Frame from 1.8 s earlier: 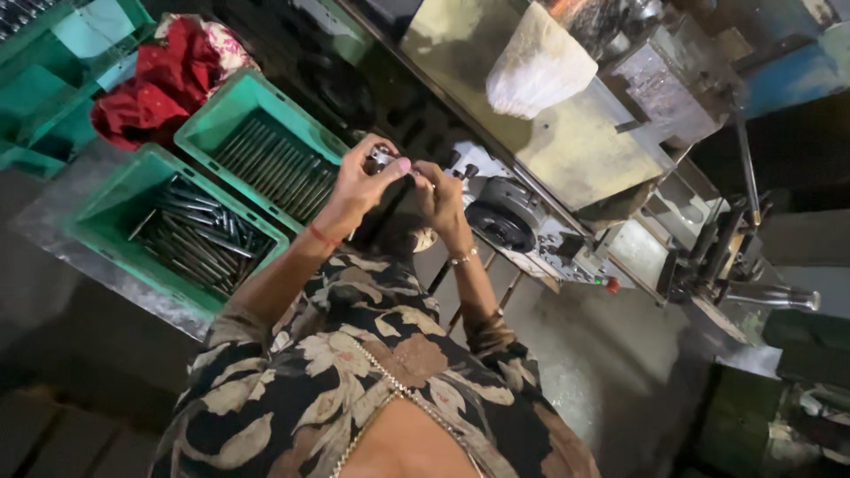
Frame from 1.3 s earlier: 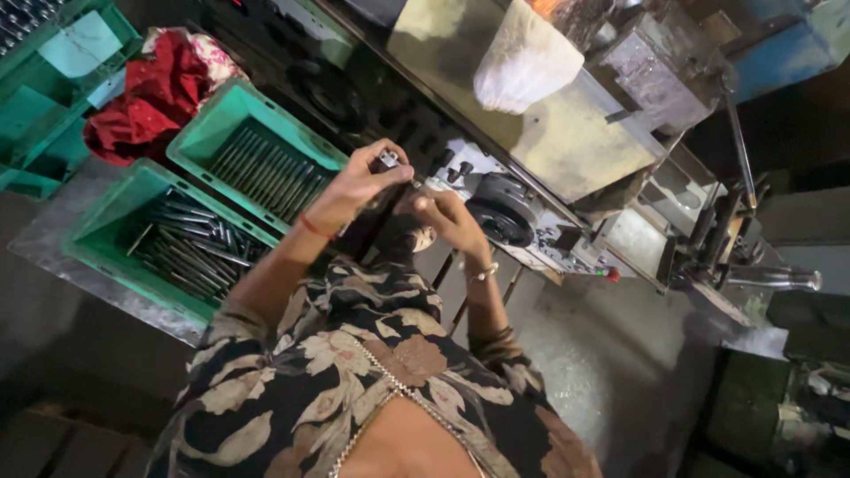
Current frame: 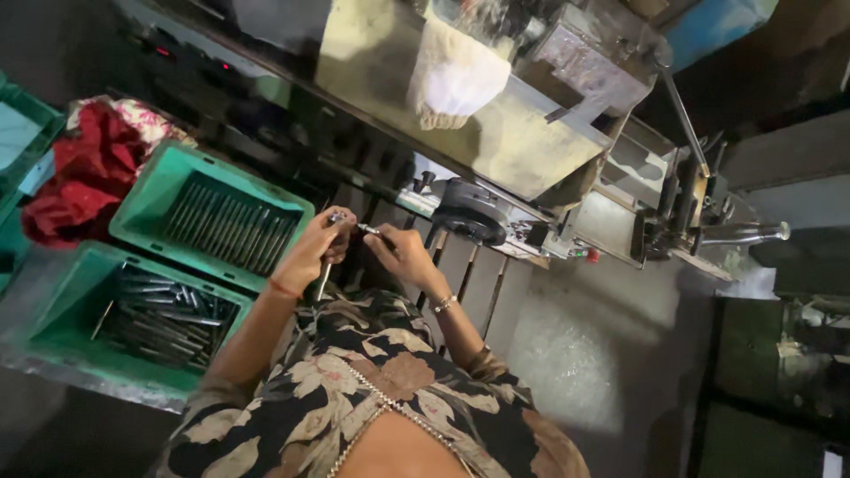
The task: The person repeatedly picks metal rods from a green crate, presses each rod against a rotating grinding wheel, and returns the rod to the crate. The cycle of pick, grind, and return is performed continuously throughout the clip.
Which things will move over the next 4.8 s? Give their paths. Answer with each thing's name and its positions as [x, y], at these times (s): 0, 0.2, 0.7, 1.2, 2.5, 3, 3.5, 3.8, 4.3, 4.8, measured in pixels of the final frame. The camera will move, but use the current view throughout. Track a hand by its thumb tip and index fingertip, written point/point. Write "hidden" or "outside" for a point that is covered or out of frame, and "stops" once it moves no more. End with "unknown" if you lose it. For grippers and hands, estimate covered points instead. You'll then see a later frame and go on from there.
steel rod: [327, 266] [345, 233] [503, 95] outside outside outside outside outside outside outside
metal ring clamp with screw: [345, 222] [369, 188] [541, 65] outside hidden hidden hidden outside outside outside
left hand: [353, 218]/[349, 221] [373, 191]/[369, 194] [551, 79]/[542, 84] outside outside outside outside outside outside outside
right hand: [369, 238]/[373, 236] [390, 212]/[395, 212] [546, 111]/[542, 128] [716, 133]/[712, 153] [714, 149]/[701, 164] [709, 152]/[695, 168] [720, 146]/[703, 163] [721, 146]/[704, 165] [725, 146]/[701, 170] [702, 157]/[694, 172]

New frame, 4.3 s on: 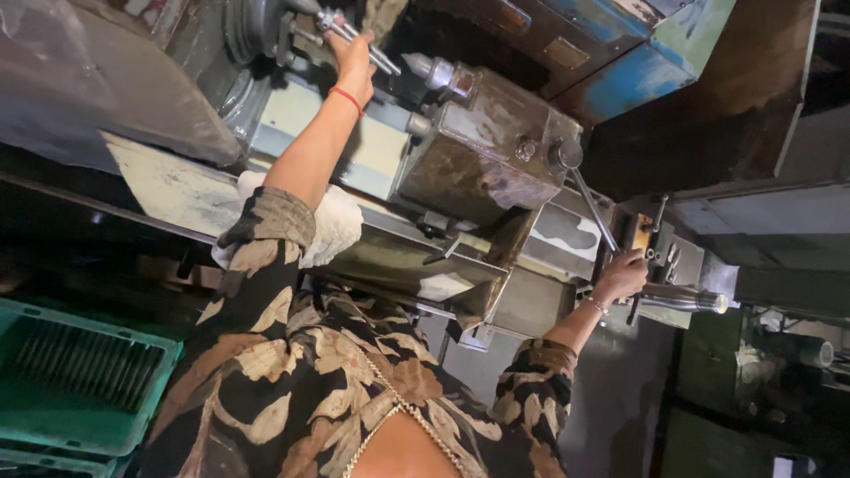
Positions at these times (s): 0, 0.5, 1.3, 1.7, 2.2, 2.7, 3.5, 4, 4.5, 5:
steel rod: [373, 50] [358, 74] [322, 128] [230, 208] [143, 306] [129, 356] [137, 373] [57, 353] [88, 368] [34, 434]
metal ring clamp with screw: [333, 23] [324, 20] [329, 42] hidden hidden hidden hidden hidden hidden hidden
metal ring clamp with screw: hidden hidden [308, 71] [221, 214] [97, 308] [83, 390] [69, 400] [36, 369] [73, 386] [26, 443]
small flat metal gauge: [434, 222] [434, 222] [434, 222] [424, 217] [408, 211] [185, 323] [205, 329] [445, 207] [445, 198] [445, 198]
long metal tailstock lever: [595, 210] [588, 215] [599, 229] stops
left hand: [376, 19]/outside [369, 4]/outside [336, 80]/[329, 101] [253, 215]/[245, 233] [79, 296]/[81, 285] [72, 370]/[73, 359] [41, 373]/[37, 386] [69, 348]/[63, 354] [91, 367]/[92, 387] [29, 436]/[24, 455]
right hand: [648, 243]/[625, 263] [623, 253]/[618, 263] [481, 344]/[466, 346] [510, 293]/[507, 297] [380, 237]/[380, 235] [143, 363]/[161, 351] [176, 370]/[189, 363] [412, 221]/[428, 227] [154, 378]/[158, 373] [92, 393]/[96, 401]

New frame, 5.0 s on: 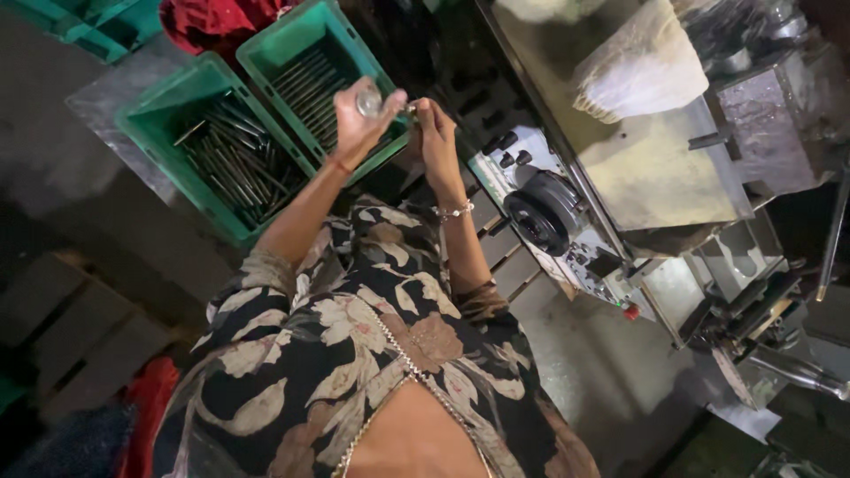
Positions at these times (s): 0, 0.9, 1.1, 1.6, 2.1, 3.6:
steel rod: [368, 104] [375, 118] [380, 121] [368, 151] [368, 151] hidden
steel rod: hidden hidden hidden hidden [274, 153] [438, 174]
metal ring clamp with screw: [372, 102] [371, 72] [420, 44] [493, 168] [475, 172] [489, 137]
left hand: [401, 91]/[376, 107] [389, 76]/[384, 95] [401, 115]/[388, 117] [315, 150]/[306, 149] [291, 153]/[290, 148] [507, 148]/[497, 145]
right hand: [424, 100]/[409, 112] [401, 72]/[404, 63] [450, 70]/[449, 61] [511, 183]/[509, 179] [493, 190]/[493, 185] [501, 167]/[515, 165]

